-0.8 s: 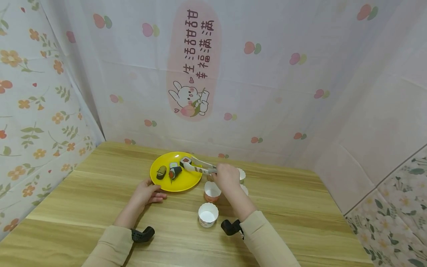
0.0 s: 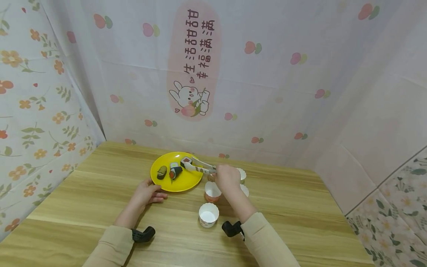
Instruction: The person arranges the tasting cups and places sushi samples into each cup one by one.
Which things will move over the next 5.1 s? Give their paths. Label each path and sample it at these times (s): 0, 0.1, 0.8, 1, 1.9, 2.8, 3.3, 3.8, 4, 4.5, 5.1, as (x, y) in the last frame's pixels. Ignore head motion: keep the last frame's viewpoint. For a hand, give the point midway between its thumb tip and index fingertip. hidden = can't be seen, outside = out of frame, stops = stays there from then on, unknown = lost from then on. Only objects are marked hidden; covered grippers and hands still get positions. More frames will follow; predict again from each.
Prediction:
white-tipped serving tongs: (206, 168) (205, 168) (207, 168) (207, 169) (210, 170) (227, 173) (236, 175) (243, 176) (246, 177) (255, 178) (262, 180)
sushi roll with red center: (186, 162) (186, 162) (187, 163) (187, 163) (188, 160) (203, 160) (212, 162) (220, 162) (222, 162) (230, 163) (238, 166)
right hand: (218, 177) (218, 177) (220, 177) (220, 177) (225, 177) (242, 184) (253, 186) (260, 189) (263, 189) (271, 190) (279, 192)

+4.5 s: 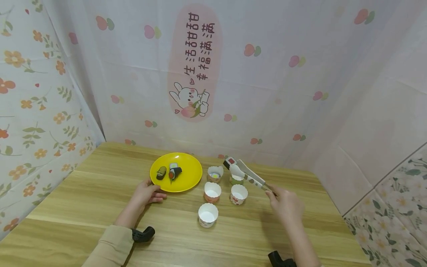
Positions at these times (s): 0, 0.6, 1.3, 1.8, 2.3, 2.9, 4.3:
white-tipped serving tongs: (254, 178) (261, 180) (261, 183) (260, 185) (259, 185) (261, 185) (252, 181)
sushi roll with red center: (230, 163) (237, 166) (237, 171) (236, 173) (237, 176) stops
right hand: (270, 190) (278, 192) (278, 195) (276, 196) (276, 196) (277, 196) (267, 191)

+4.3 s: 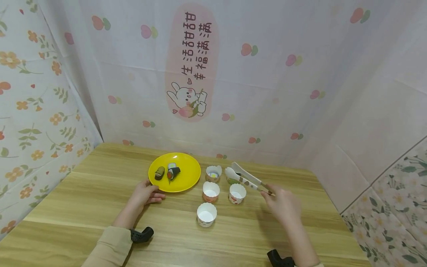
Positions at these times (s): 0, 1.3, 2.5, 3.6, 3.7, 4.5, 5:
white-tipped serving tongs: (250, 180) (233, 176) (215, 176) (202, 173) (202, 173) (195, 173) (194, 172)
right hand: (265, 190) (251, 184) (230, 179) (216, 176) (214, 176) (209, 173) (208, 172)

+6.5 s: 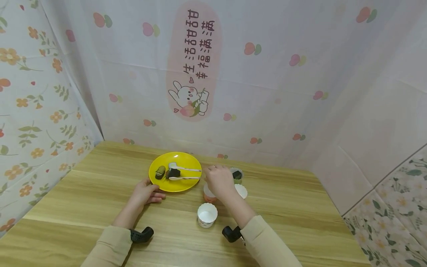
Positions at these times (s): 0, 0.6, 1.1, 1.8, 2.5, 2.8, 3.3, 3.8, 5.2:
white-tipped serving tongs: (191, 174) (192, 176) (193, 174) (200, 175) (211, 177) (216, 177) (226, 181) (232, 185) (236, 192)
cone-shaped sushi hand roll: (173, 174) (174, 174) (173, 171) (178, 168) (187, 167) (192, 168) (201, 171) (206, 174) (211, 185)
right hand: (206, 176) (210, 179) (210, 179) (220, 181) (232, 185) (238, 186) (246, 190) (251, 193) (257, 200)

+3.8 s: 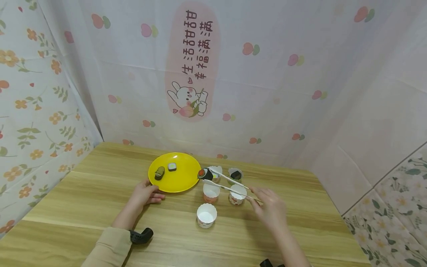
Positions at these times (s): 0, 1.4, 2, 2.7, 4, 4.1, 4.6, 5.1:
cone-shaped sushi hand roll: (206, 174) (210, 185) (210, 187) stops
right hand: (250, 193) (256, 200) (256, 201) (255, 201) (255, 199) (254, 199) (253, 196) (249, 191)

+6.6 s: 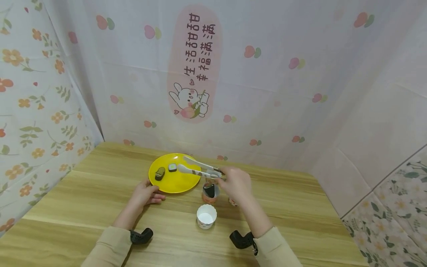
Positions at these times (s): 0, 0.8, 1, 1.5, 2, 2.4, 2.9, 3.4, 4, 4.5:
white-tipped serving tongs: (206, 171) (196, 172) (196, 172) (193, 173) (193, 171) stops
right hand: (217, 176) (210, 177) (209, 176) (208, 178) (204, 175) stops

